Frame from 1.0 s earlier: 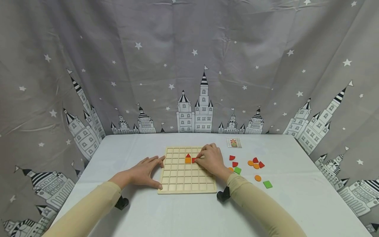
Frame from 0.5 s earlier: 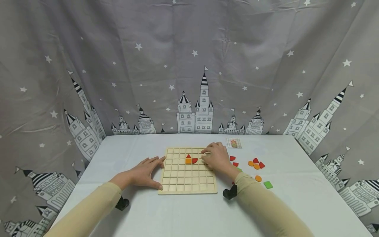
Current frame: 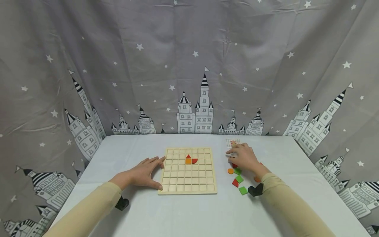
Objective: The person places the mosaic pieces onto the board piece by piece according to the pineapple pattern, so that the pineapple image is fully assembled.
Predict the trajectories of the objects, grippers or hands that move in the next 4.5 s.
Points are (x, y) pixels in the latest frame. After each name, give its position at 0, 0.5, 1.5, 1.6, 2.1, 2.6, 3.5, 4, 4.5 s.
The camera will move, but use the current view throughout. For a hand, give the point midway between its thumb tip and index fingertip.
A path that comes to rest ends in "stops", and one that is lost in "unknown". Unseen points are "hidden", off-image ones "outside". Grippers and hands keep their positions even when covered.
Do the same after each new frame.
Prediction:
red quarter-circle tile: (232, 158) (232, 159) (235, 158) (235, 158) (235, 158) (235, 158) (213, 154) (184, 159) (182, 160)
right hand: (220, 156) (226, 158) (230, 159) (230, 159) (230, 158) (230, 158) (208, 155) (180, 160) (177, 161)

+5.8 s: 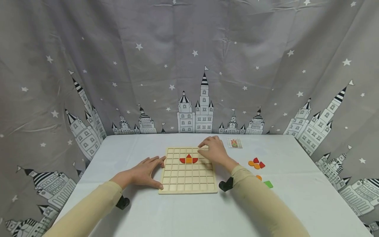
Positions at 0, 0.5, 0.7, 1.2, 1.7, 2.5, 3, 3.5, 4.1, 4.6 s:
orange round tile: (231, 169) (231, 169) (231, 169) (230, 170) (228, 169) (227, 170) (221, 167) (199, 165) (188, 165) (187, 165)
right hand: (192, 149) (215, 154) (219, 160) (224, 170) (221, 169) (220, 169) (214, 167) (192, 165) (182, 164) (181, 164)

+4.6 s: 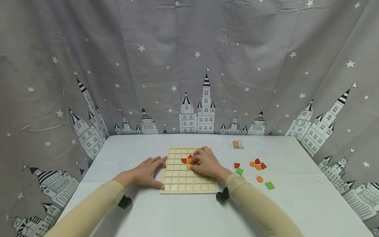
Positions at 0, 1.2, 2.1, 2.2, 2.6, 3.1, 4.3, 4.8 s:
right hand: (183, 166) (208, 156) (238, 162) (237, 162) (228, 164) (231, 163) stops

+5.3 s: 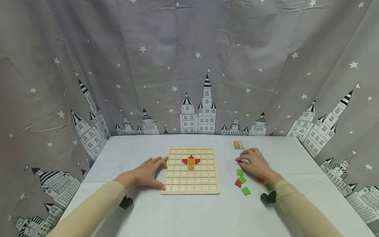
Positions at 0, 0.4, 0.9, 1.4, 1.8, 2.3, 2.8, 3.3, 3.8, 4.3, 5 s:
red quarter-circle tile: (240, 162) (241, 162) (242, 162) (241, 162) (241, 162) (240, 161) (227, 158) (201, 166) (197, 167) stops
right hand: (231, 162) (233, 162) (236, 162) (234, 162) (233, 162) (233, 161) (220, 158) (195, 165) (190, 167) (190, 167) (197, 164)

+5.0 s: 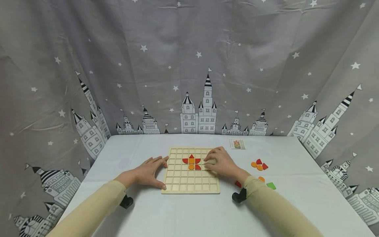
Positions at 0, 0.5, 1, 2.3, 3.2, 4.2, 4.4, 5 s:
red quarter-circle tile: (265, 166) (265, 166) (265, 166) (265, 167) (265, 166) (233, 153) (217, 153) (188, 164)
right hand: (198, 163) (235, 156) (263, 165) (259, 166) (259, 166) (228, 153) (212, 153) (183, 163)

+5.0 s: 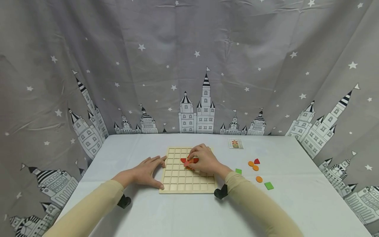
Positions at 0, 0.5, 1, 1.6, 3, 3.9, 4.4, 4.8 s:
green square tile: (239, 171) (239, 171) (239, 171) (239, 171) (239, 171) (238, 170) (238, 170) (232, 166)
right hand: (181, 163) (177, 165) (178, 166) (181, 163) (236, 171) (233, 171) (233, 171) (227, 166)

